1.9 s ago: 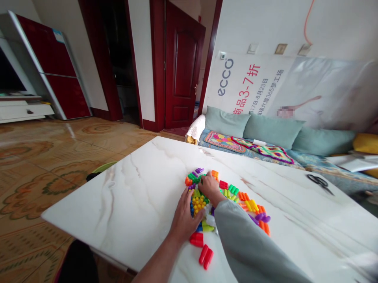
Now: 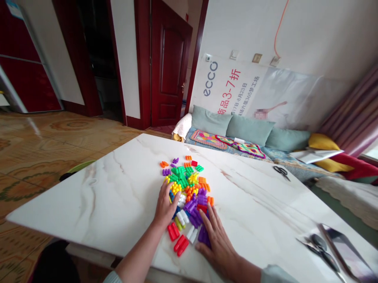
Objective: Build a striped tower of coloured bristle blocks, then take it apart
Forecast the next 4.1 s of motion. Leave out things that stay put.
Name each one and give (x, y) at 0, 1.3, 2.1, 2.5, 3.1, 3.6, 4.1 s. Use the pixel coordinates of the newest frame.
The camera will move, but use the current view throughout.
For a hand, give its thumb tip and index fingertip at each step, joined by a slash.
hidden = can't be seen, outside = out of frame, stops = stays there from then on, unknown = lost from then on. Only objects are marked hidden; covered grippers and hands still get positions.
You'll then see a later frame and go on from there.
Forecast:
pile of coloured blocks: (188, 197) (184, 185) stops
purple block: hidden (207, 187) (205, 194) (205, 200) (218, 173) (211, 168) (211, 168)
purple block: (204, 237) (189, 232) stops
blue block: hidden (205, 205) (207, 210) (205, 217) stops
left hand: (178, 192)/(174, 183) (187, 206)/(184, 195) stops
right hand: (197, 248)/(202, 213) (206, 192)/(203, 188) (208, 198)/(207, 193) (203, 202)/(202, 197) (221, 175)/(218, 174) (214, 169)/(213, 165) (212, 200)/(206, 195)

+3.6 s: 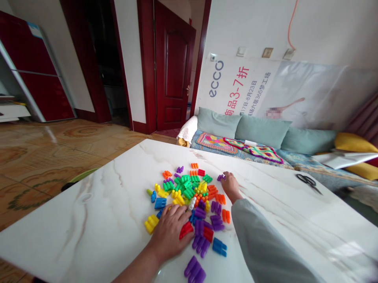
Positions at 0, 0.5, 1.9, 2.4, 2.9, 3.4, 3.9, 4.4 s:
purple block: (216, 220) (216, 224) (234, 190) (232, 185) (229, 180) stops
left hand: (193, 231)/(193, 214) (191, 232)/(192, 215) (192, 229)/(192, 215) (192, 228)/(192, 215) (191, 228)/(191, 215) (191, 229)/(192, 216) (193, 232)/(195, 218) (200, 281)/(197, 250)
right hand: (224, 179)/(223, 175) (224, 224)/(216, 216) (238, 188)/(232, 184) (236, 187)/(235, 185) (233, 182)/(234, 177) (239, 256)/(233, 235) (240, 260)/(234, 238) (239, 259)/(234, 239)

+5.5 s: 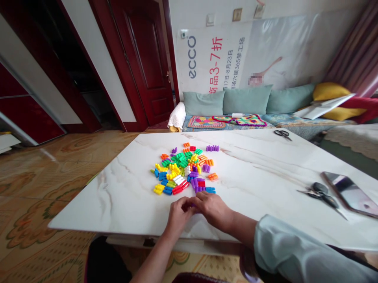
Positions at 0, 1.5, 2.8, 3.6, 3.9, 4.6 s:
purple block: (200, 189) (200, 189) (200, 189) (197, 196) (197, 198) (218, 168)
left hand: (197, 206)/(193, 206) (188, 191)/(186, 195) stops
right hand: (197, 206)/(193, 205) (210, 157)/(209, 157) (213, 175)/(213, 171) (198, 199)/(196, 193) (196, 203)/(193, 193) (220, 167)/(218, 168)

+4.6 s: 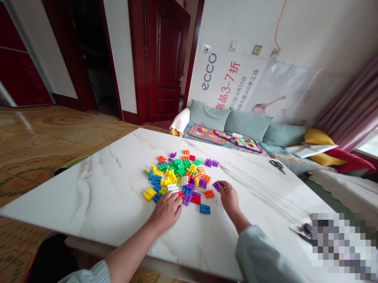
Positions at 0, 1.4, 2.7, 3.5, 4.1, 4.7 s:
purple block: (217, 186) (215, 165) stops
purple block: (203, 184) (203, 184) (215, 177) (207, 167) stops
right hand: (220, 185)/(216, 185) (217, 174)/(212, 170) (217, 178)/(215, 174) (211, 173)/(206, 171) (206, 173)/(205, 168) (215, 195)/(214, 183)

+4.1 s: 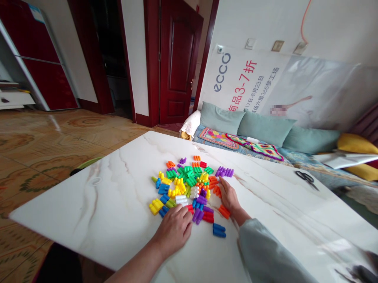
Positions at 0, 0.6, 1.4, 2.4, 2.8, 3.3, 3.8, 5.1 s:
pile of coloured blocks: (185, 187) (185, 187) (185, 187) (185, 187) (185, 187) (189, 188) (191, 193) (191, 193)
purple block: (182, 160) (182, 160) hidden (212, 187) stops
purple block: (180, 166) (180, 166) (180, 166) (180, 166) (180, 166) (180, 166) (180, 168) (200, 196)
right hand: (219, 184)/(218, 177) (230, 211)/(229, 197) stops

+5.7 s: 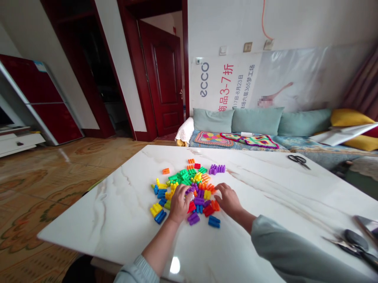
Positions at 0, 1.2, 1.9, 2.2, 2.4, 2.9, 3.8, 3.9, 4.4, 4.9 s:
purple block: (195, 187) (195, 187) (195, 187) (195, 187) (190, 183) (191, 182) (215, 178) (218, 175) (223, 173) (223, 171)
purple block: (190, 191) (220, 173) (217, 172) stops
right hand: (217, 196)/(214, 190) (226, 176)/(224, 172) (216, 183)/(214, 179) (204, 192)/(199, 191) (198, 190)/(194, 184) (200, 186)/(197, 183) (224, 177)/(221, 175) (225, 176)/(221, 175) (228, 177)/(229, 173) (227, 175)/(226, 173)

